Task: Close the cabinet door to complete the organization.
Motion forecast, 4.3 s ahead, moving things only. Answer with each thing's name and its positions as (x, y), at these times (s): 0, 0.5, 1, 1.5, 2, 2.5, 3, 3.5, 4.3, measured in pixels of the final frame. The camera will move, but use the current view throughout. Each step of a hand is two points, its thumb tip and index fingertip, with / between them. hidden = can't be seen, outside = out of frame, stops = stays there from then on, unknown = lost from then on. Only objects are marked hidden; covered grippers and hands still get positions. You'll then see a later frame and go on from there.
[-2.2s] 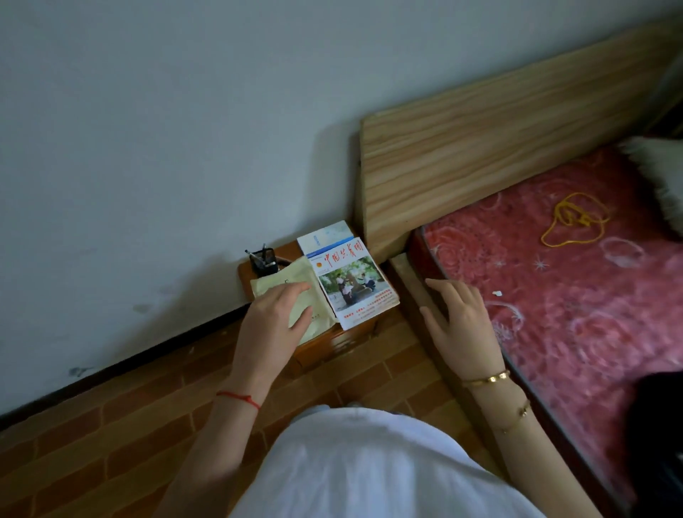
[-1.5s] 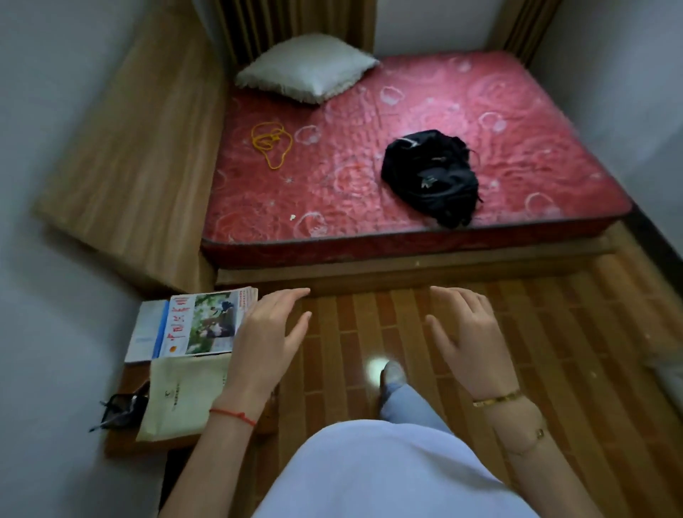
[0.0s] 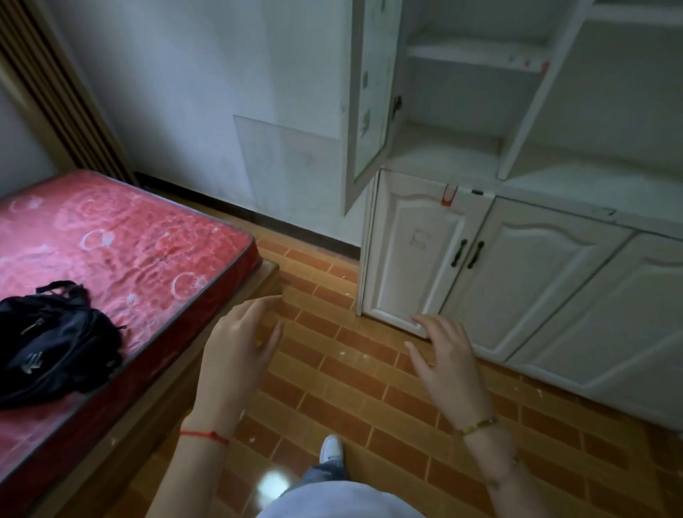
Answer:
white glass-paneled cabinet door with yellow and pink stickers: (369, 91) (369, 91) outside outside outside outside outside outside outside
left hand: (281, 325)/(280, 302) (307, 125)/(302, 107) (347, 31)/(344, 8) (363, 41)/(361, 4) (448, 53)/(445, 10) (509, 71)/(512, 9) (546, 64)/(559, 10) (547, 59)/(557, 10) (537, 92)/(545, 61)
right hand: (409, 343)/(410, 316) (376, 163)/(383, 141) (345, 104)/(364, 75) (357, 113)/(376, 81) (427, 115)/(448, 90) (503, 113)/(530, 81) (548, 99)/(574, 57) (551, 91)/(574, 51) (581, 112)/(609, 83)

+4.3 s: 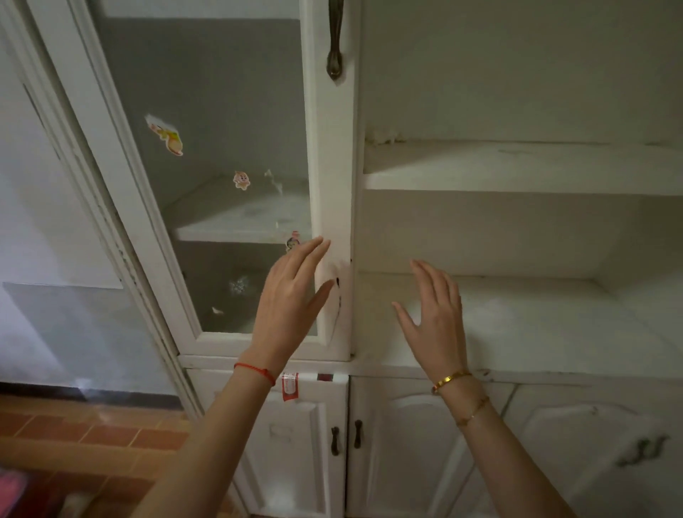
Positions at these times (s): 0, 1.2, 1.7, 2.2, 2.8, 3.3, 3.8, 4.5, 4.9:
left hand: (329, 284)/(324, 244) outside outside outside outside outside outside outside outside
right hand: (397, 301)/(415, 261) outside unknown

